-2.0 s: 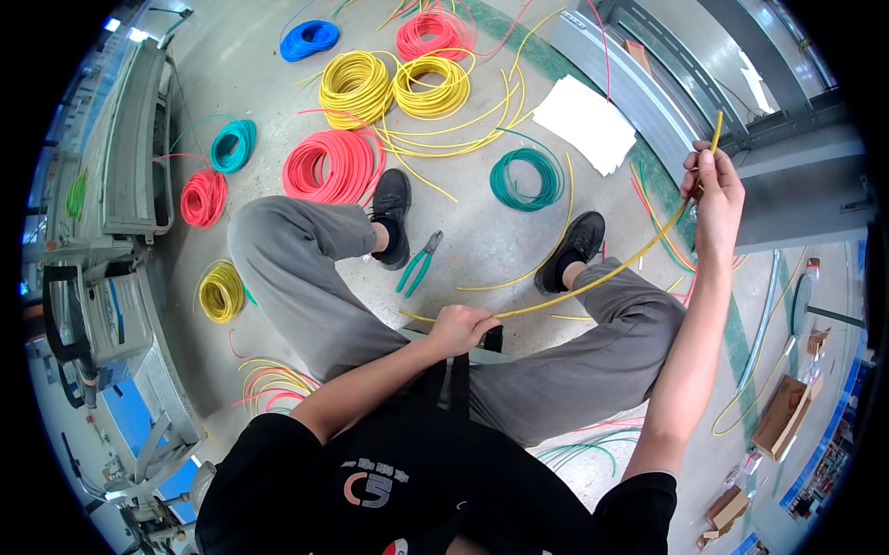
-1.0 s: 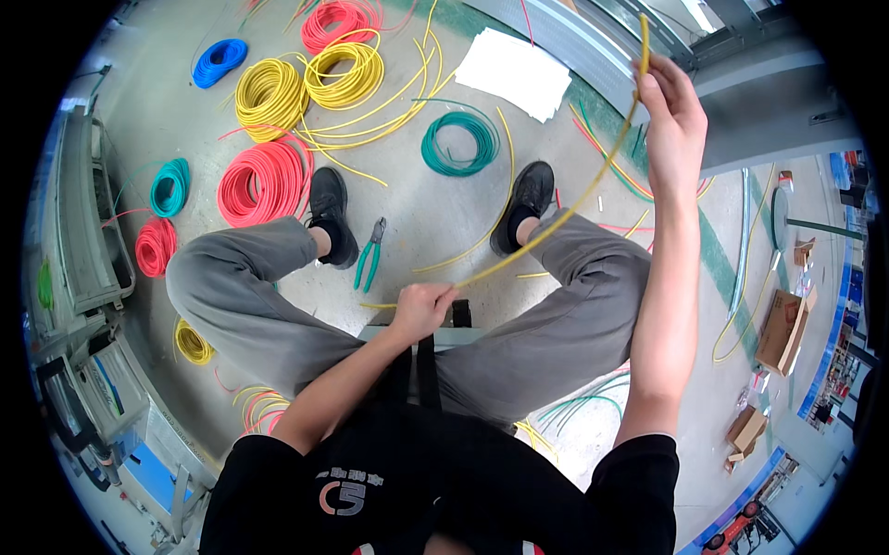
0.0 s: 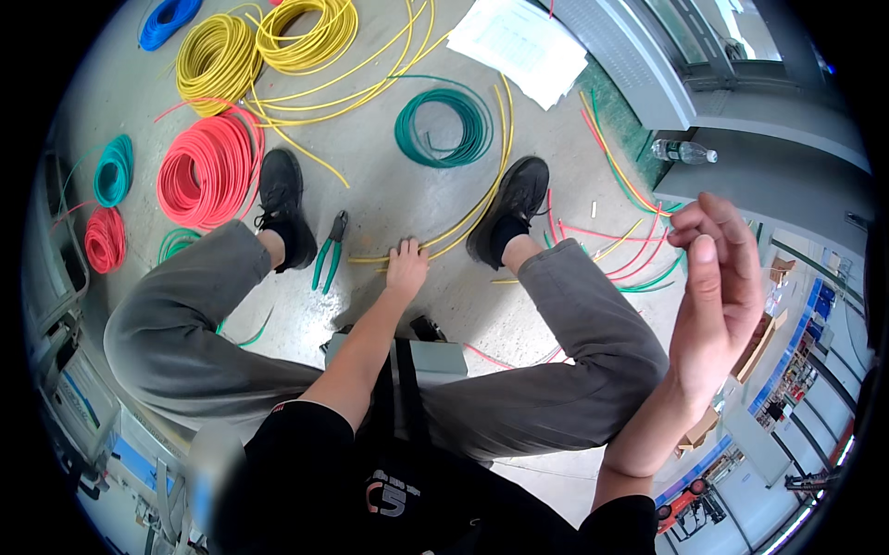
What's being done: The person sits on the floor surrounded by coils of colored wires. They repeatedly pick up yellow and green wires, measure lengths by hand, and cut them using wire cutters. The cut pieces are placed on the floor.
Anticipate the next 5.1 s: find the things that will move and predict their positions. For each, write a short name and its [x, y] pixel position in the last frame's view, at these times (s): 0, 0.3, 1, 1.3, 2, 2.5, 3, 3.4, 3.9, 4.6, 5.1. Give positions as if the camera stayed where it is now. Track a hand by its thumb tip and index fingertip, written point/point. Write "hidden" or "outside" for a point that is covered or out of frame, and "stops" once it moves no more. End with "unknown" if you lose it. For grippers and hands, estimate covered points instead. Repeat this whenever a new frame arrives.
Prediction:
yellow wire piece: [475, 222] [475, 219] [465, 213] [456, 224] [349, 96] [361, 107] [363, 99] [356, 95] [345, 109] stops
left hand: [424, 261]/[421, 254] [421, 261]/[420, 256] [415, 256]/[414, 250] [456, 240]/[445, 236] [347, 112]/[342, 112] [334, 126]/[332, 124] [341, 116]/[340, 109] [336, 113]/[341, 97] [335, 114]/[335, 105] [319, 108]/[321, 101] [321, 115]/[322, 114]
right hand: [700, 240]/[702, 196] [692, 212]/[686, 178] [681, 207]/[671, 172] [671, 224]/[663, 188] [661, 254]/[655, 216] [638, 233]/[626, 184] [624, 234]/[616, 203] [631, 246]/[620, 214] [600, 278]/[598, 248] [593, 271]/[592, 244] [586, 264]/[586, 234]

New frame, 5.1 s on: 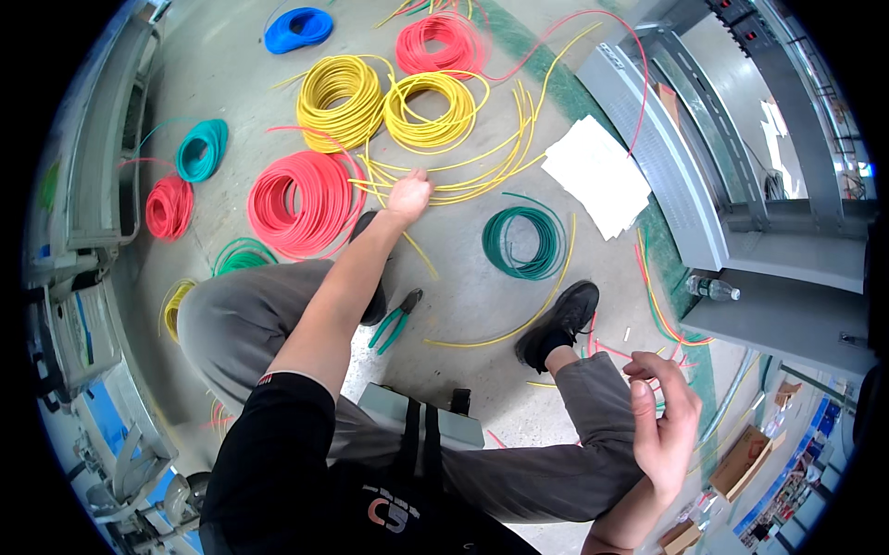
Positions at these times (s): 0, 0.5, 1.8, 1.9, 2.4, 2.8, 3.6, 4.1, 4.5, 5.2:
yellow wire piece: [535, 316] [535, 316] [535, 316] [535, 316] [535, 316] [536, 310] [533, 370] [544, 389] [660, 498] [643, 367]
yellow wire piece: [489, 175] [490, 181] [597, 298] [634, 301] [679, 486] [620, 395] hidden hidden hidden hidden
yellow wire piece: hidden hidden hidden hidden hidden hidden hidden hidden [176, 18] [545, 429]
left hand: [428, 193]/[428, 192] [432, 201]/[434, 200] [536, 331]/[540, 318] [547, 344]/[552, 328] [475, 326]/[475, 317] [436, 339]/[437, 330] [438, 250]/[436, 247] [370, 132]/[367, 131] unknown
right hand: [641, 380]/[643, 362] [643, 388]/[643, 373] [580, 301]/[558, 277] [590, 314]/[575, 290] [689, 495]/[695, 485] [569, 414]/[568, 411] [530, 371]/[523, 373] [505, 430]/[499, 436] [655, 481]/[640, 487] [703, 332]/[677, 313]

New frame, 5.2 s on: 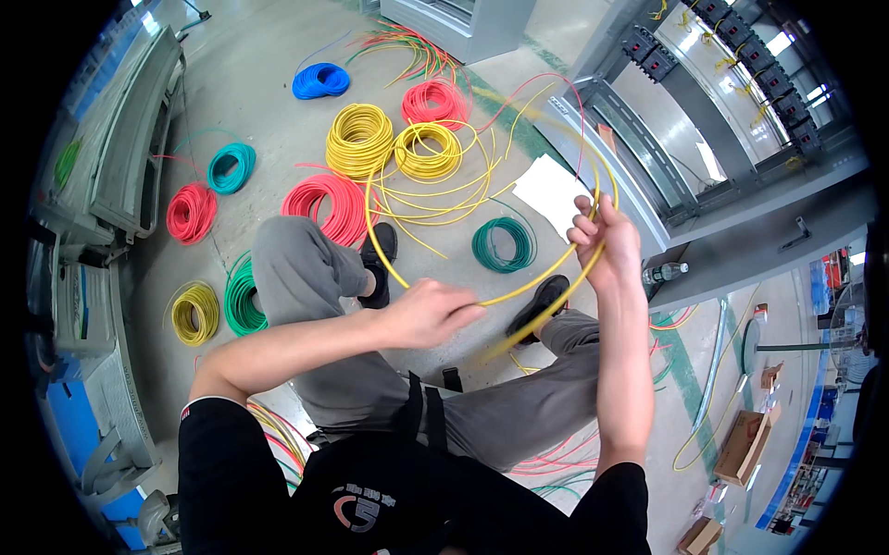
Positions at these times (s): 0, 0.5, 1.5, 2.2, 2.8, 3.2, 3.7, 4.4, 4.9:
yellow wire piece: [600, 247] [556, 196] [512, 177] [525, 188] [582, 205] [602, 215] [608, 165] [614, 215] [609, 258]
yellow wire piece: [549, 272] [539, 198] [506, 167] [519, 167] [580, 199] [602, 212] [603, 160] [608, 220] [611, 247]
left hand: [476, 313]/[467, 310] [539, 141]/[533, 128] [497, 107]/[516, 129] [503, 98]/[521, 115] [543, 240]/[541, 229] [540, 258]/[532, 258] [580, 201]/[571, 205] [514, 229]/[515, 226] [499, 237]/[502, 226]
right hand: [618, 194]/[600, 189] [548, 183]/[528, 192] [511, 187]/[495, 192] [533, 189]/[507, 199] [613, 156]/[599, 155] [638, 158]/[628, 156] [620, 149]/[607, 151] [631, 172]/[630, 171] [559, 247]/[555, 240]

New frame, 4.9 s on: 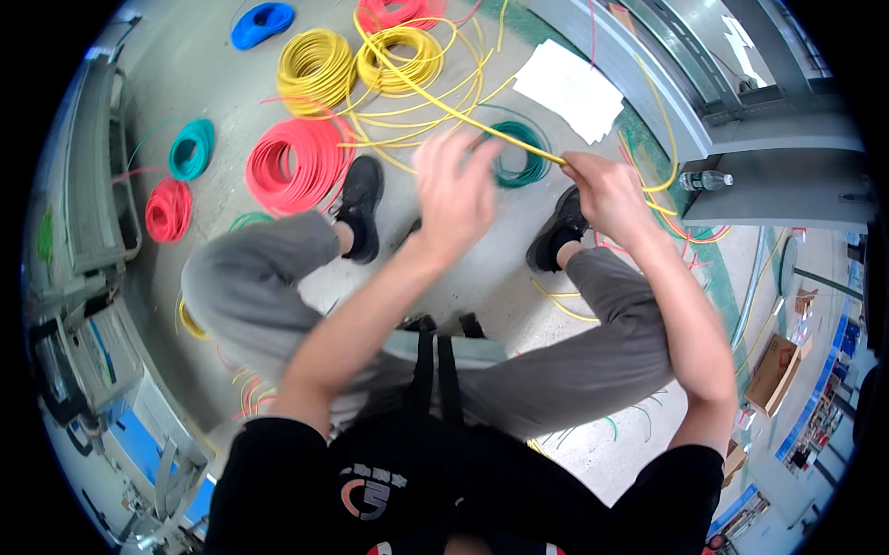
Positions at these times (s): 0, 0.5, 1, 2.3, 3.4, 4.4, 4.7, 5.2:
green-handled wire cutters: [413, 230] [422, 255] [512, 159] hidden hidden [411, 282] stops
yellow wire piece: [646, 197] [644, 182] [678, 203] [626, 210] [522, 209] [725, 146] [708, 128] [629, 105]
yellow wire piece: [650, 189] [638, 189] [650, 185] [597, 196] [488, 246] stops
yellow wire length: hidden hidden hidden hidden hidden [340, 26] [310, 125] hidden
left hand: [486, 170]/[488, 154] [437, 251]/[419, 242] [512, 199]/[533, 135] [541, 259]/[545, 221] [541, 212]/[539, 215] [355, 102]/[351, 95] [356, 106]/[346, 104] unknown
right hand: [573, 177]/[567, 168] [630, 178]/[627, 158] [614, 155]/[615, 138] [695, 135]/[667, 123] [630, 164]/[632, 184] [731, 148]/[709, 142] [714, 131]/[693, 131] [633, 63]/[608, 66]

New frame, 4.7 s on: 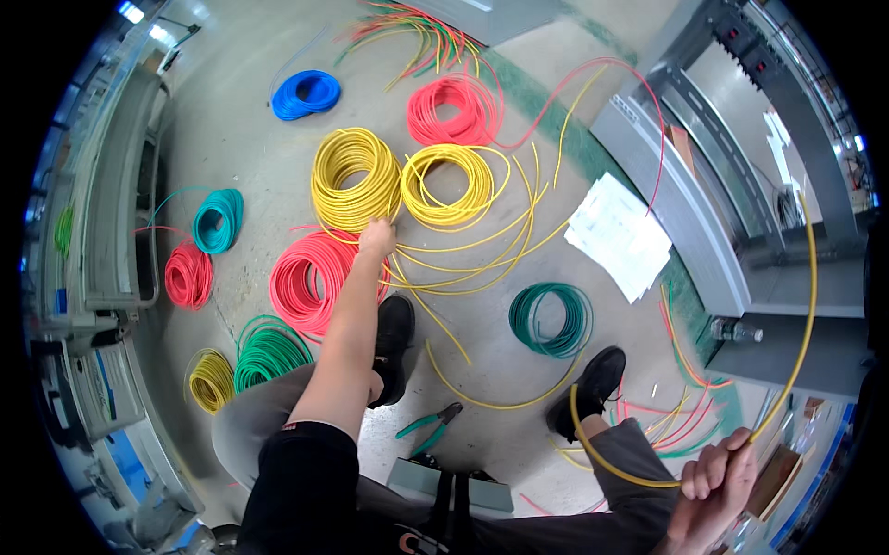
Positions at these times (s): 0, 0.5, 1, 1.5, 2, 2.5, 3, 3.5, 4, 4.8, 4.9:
yellow wire piece: [750, 440] [691, 429] [661, 421] [529, 437] [583, 463] [578, 509] [564, 533] [571, 529] [573, 531] [565, 546] [561, 538]
yellow wire length: [347, 239] outside [586, 481] [480, 455] [555, 454] [566, 502] [554, 527] [563, 525] [564, 527] [561, 542] [557, 534]
left hand: [399, 228]/[387, 221] outside [504, 497]/[495, 486] [212, 286]/[305, 266] [551, 456]/[595, 394] [554, 523]/[590, 476] [559, 544]/[606, 471] [561, 548]/[605, 498] [563, 550]/[603, 508] [536, 534]/[573, 486] [539, 518]/[574, 471]
right hand: [753, 444]/[735, 440] [718, 393]/[693, 389] [712, 367]/[693, 362] [525, 481]/[508, 479] [578, 481]/[541, 450] [588, 493]/[551, 464] [587, 511]/[544, 499] [593, 503]/[548, 494] [595, 509]/[550, 496] [578, 494]/[538, 495] [575, 489]/[537, 490]

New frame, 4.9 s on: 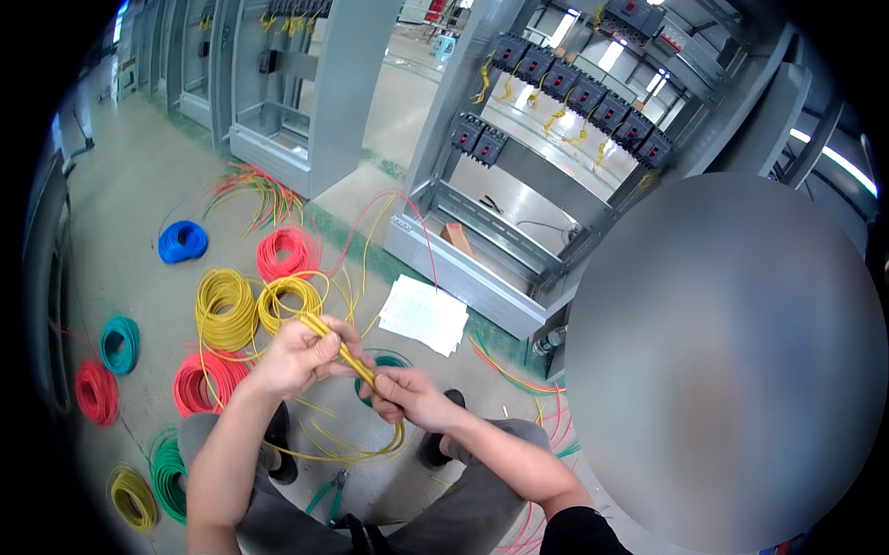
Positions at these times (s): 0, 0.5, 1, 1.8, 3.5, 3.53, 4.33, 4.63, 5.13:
green-handled wire cutters: [329, 495] [329, 495] [329, 495] [329, 495] [457, 396] [458, 397] [464, 403] [459, 400] [417, 441]
yellow wire piece: [392, 409] [424, 349] [434, 356] [502, 369] [545, 318] [545, 318] [546, 318] [543, 318] [544, 306]
yellow wire length: [386, 405] [415, 360] [425, 366] [481, 387] [549, 320] [549, 320] [550, 320] [548, 319] [553, 304]
left hand: [336, 335]/[356, 338] [382, 392]/[386, 392] [395, 394]/[395, 393] [390, 430]/[394, 422] [451, 405]/[451, 372] [452, 406]/[452, 369] [455, 413]/[454, 381] [456, 405]/[453, 387] [416, 448]/[404, 446]
right hand: [380, 375]/[368, 395] [456, 288]/[440, 294] [463, 287]/[456, 280] [521, 298]/[520, 303] [545, 327]/[541, 331] [546, 326]/[542, 331] [541, 327]/[536, 331] [539, 327]/[533, 333] [544, 315]/[532, 323]

